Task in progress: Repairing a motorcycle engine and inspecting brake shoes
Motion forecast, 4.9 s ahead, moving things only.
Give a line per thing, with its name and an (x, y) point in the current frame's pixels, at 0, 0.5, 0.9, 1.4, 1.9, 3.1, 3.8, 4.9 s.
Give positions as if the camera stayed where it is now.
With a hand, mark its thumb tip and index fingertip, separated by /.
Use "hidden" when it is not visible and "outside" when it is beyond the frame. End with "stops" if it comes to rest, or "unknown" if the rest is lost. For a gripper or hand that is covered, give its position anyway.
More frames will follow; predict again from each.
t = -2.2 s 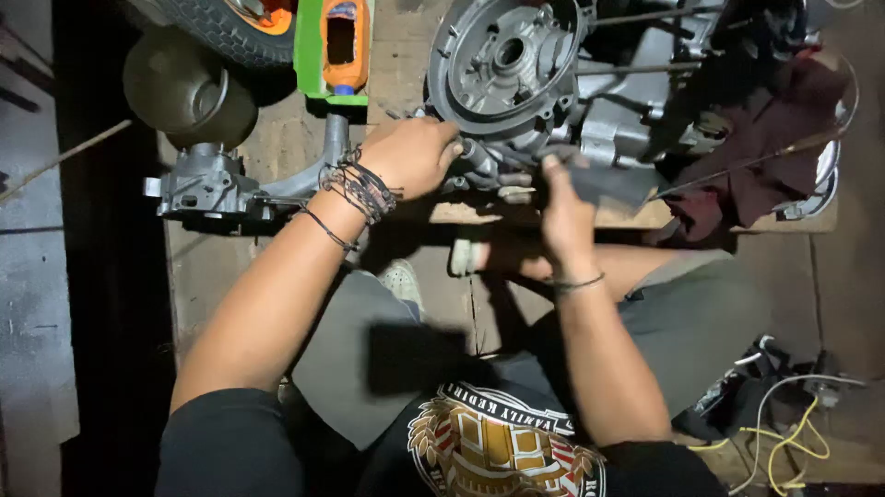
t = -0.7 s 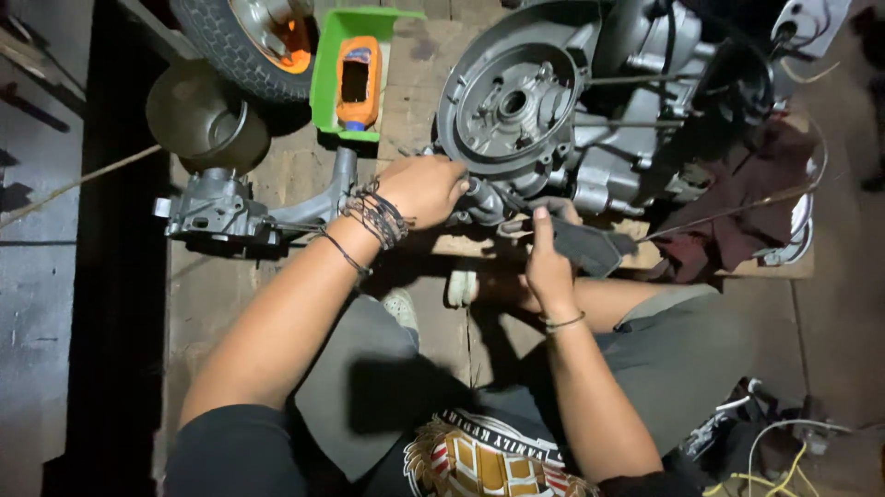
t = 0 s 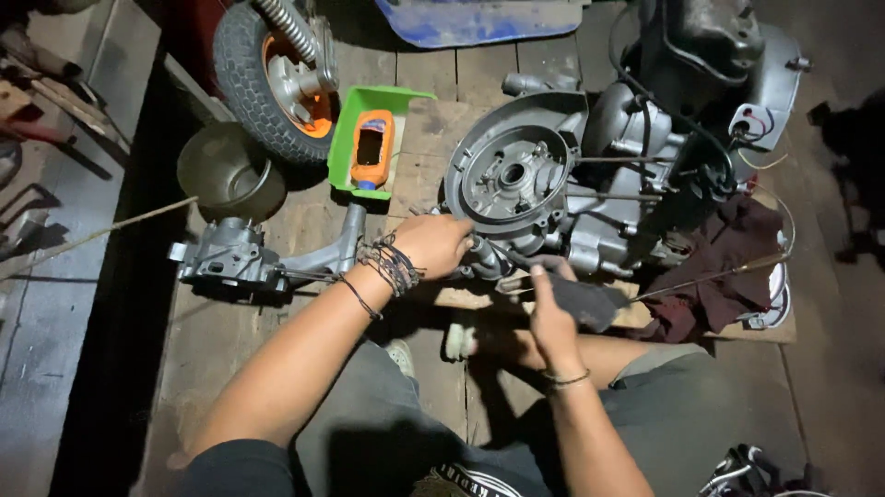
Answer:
dark gray folded sandpaper: (586, 302) (575, 299) (590, 282) (577, 304) (597, 296) (601, 254) (587, 263) (598, 262)
left hand: (469, 240)/(466, 239) (470, 239)/(462, 235) (470, 242)/(459, 236) (468, 240)/(460, 235) (470, 243)/(457, 239) (473, 241)/(438, 206) (488, 243)/(480, 221) (470, 233)/(465, 208)
right hand: (531, 254)/(548, 253) (535, 265)/(529, 260) (536, 244)/(549, 242) (533, 263)/(528, 262) (546, 252)/(565, 254) (555, 239)/(554, 233) (531, 244)/(541, 234) (545, 247)/(547, 229)

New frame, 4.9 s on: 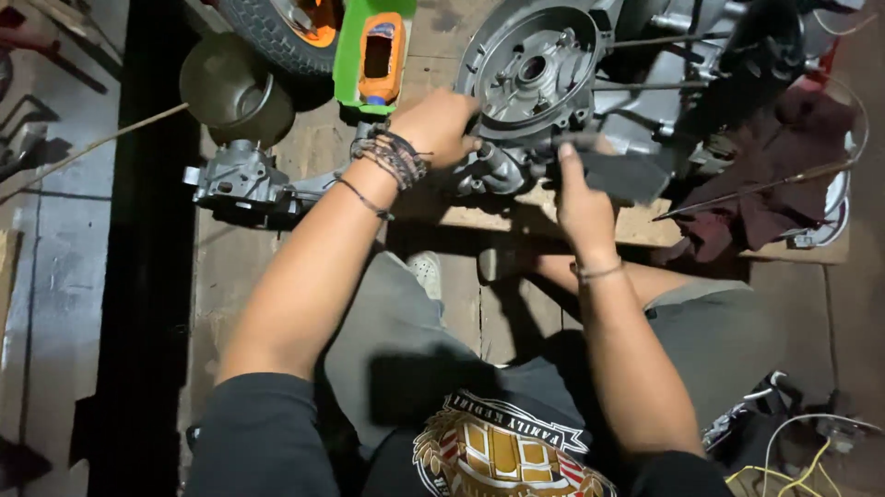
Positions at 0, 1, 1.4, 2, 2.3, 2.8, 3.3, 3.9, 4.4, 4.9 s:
dark gray folded sandpaper: (622, 175) (599, 205) (598, 217) (611, 169) (596, 189) (583, 186) (592, 192) (597, 197) (594, 224) (636, 233)
right hand: (562, 159)/(566, 141) (548, 168)/(551, 167) (555, 169)/(558, 172) (556, 144)/(554, 148) (546, 161)/(543, 158) (534, 164)/(531, 160) (539, 164)/(537, 159) (545, 163)/(545, 162) (548, 167)/(571, 162) (568, 188)/(582, 230)

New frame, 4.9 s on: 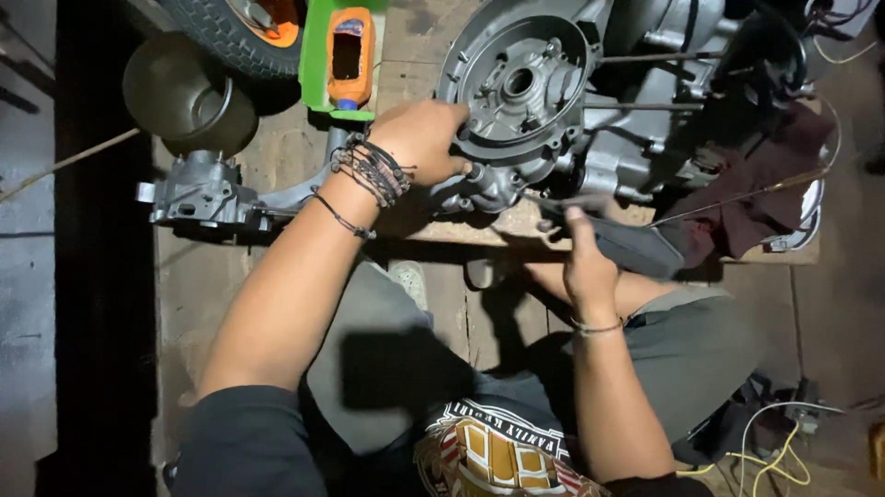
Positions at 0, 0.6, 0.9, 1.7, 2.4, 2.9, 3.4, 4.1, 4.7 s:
dark gray folded sandpaper: (632, 246) (596, 257) (559, 260) (600, 276) (648, 273) (669, 171) (619, 228) (676, 225) (589, 175)
left hand: (468, 165)/(459, 129) (468, 165)/(459, 130) (468, 168)/(457, 129) (469, 167)/(457, 133) (471, 165)/(457, 132) (503, 160)/(507, 121) (519, 151)/(522, 112) (471, 124)/(456, 94) (363, 168)/(340, 144)
right hand: (564, 204)/(575, 240) (545, 210)/(548, 206) (533, 220)/(531, 218) (550, 231)/(548, 228) (603, 214)/(598, 214) (608, 138)/(644, 123) (595, 184)/(603, 183) (631, 234)/(644, 215) (610, 203)/(607, 175)

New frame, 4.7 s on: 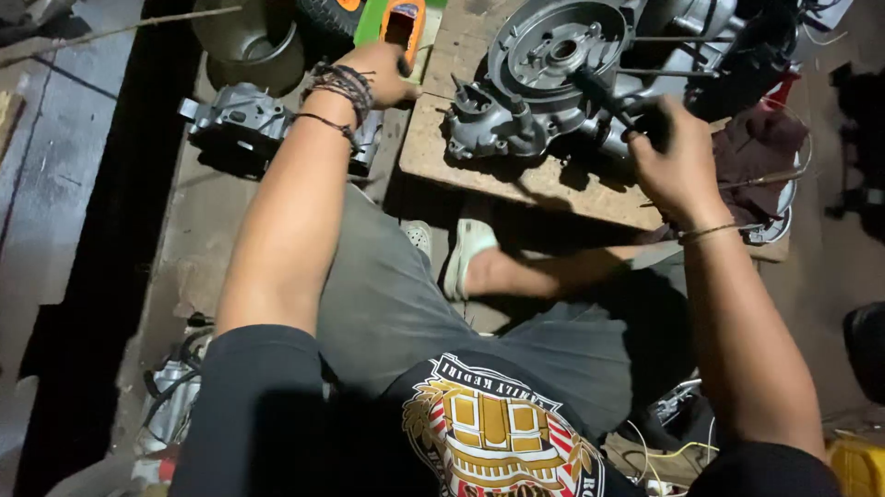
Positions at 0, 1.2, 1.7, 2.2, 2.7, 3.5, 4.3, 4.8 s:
dark gray folded sandpaper: (622, 108) (551, 0) (523, 49) (505, 50) (499, 54) (503, 55) (479, 44) (464, 37)
left hand: (422, 92)/(403, 72) (423, 113)/(415, 102) (428, 94)/(422, 81) (393, 109)/(382, 97) (387, 99)/(375, 87) (410, 102)/(392, 92) unknown
right hand: (636, 133)/(637, 108) (534, 2)/outside (562, 65)/(549, 24) (535, 45)/(528, 37) (518, 52)/(531, 44) (524, 55)/(534, 52) (521, 27)/(532, 32) (550, 24)/outside

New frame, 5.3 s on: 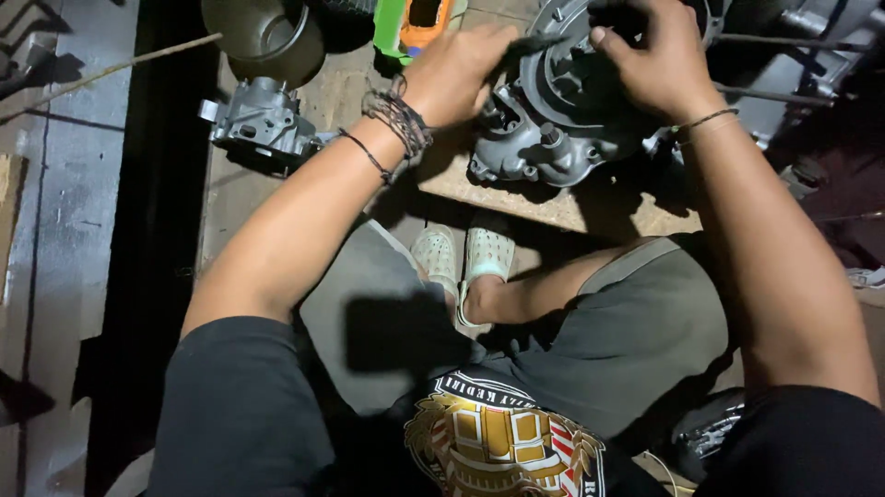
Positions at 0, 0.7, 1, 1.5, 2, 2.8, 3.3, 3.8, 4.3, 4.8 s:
dark gray folded sandpaper: (523, 50) (487, 88) (484, 99) (479, 116) (481, 145) (483, 191) (490, 168) (504, 163) (482, 125) (457, 83)
left hand: (472, 76)/(518, 33) (454, 102)/(489, 93) (474, 138)/(509, 134) (446, 126)/(490, 123) (456, 135)/(501, 126) (478, 153)/(486, 159) (477, 138)/(487, 141) (488, 143)/(505, 142) (480, 121)/(501, 115) (462, 92)/(466, 91)
right hand: (598, 31)/(606, 3) (593, 43)/(595, 17) (594, 43)/(598, 19) (590, 48)/(598, 19) (587, 53)/(598, 22) (586, 57)/(604, 21) (585, 55)/(603, 19) (586, 59)/(609, 23) (586, 58)/(604, 29) (583, 55)/(607, 16)

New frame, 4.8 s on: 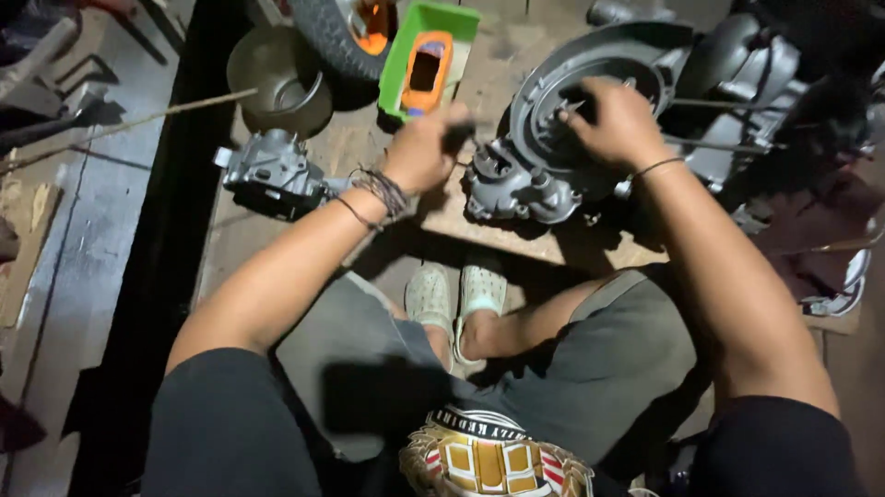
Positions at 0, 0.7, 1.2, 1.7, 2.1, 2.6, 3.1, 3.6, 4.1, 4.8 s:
dark gray folded sandpaper: (456, 135) (493, 126) (468, 108) (496, 159) (493, 168) (475, 164) (455, 221) (474, 164) (453, 132) (474, 132)
left hand: (461, 143)/(464, 142) (452, 144)/(486, 108) (473, 131)/(475, 124) (464, 137)/(486, 135) (454, 145)/(486, 139) (470, 178)/(493, 158) (448, 184)/(458, 190) (442, 142)/(467, 137) (473, 146)/(452, 155) (476, 143)/(483, 135)

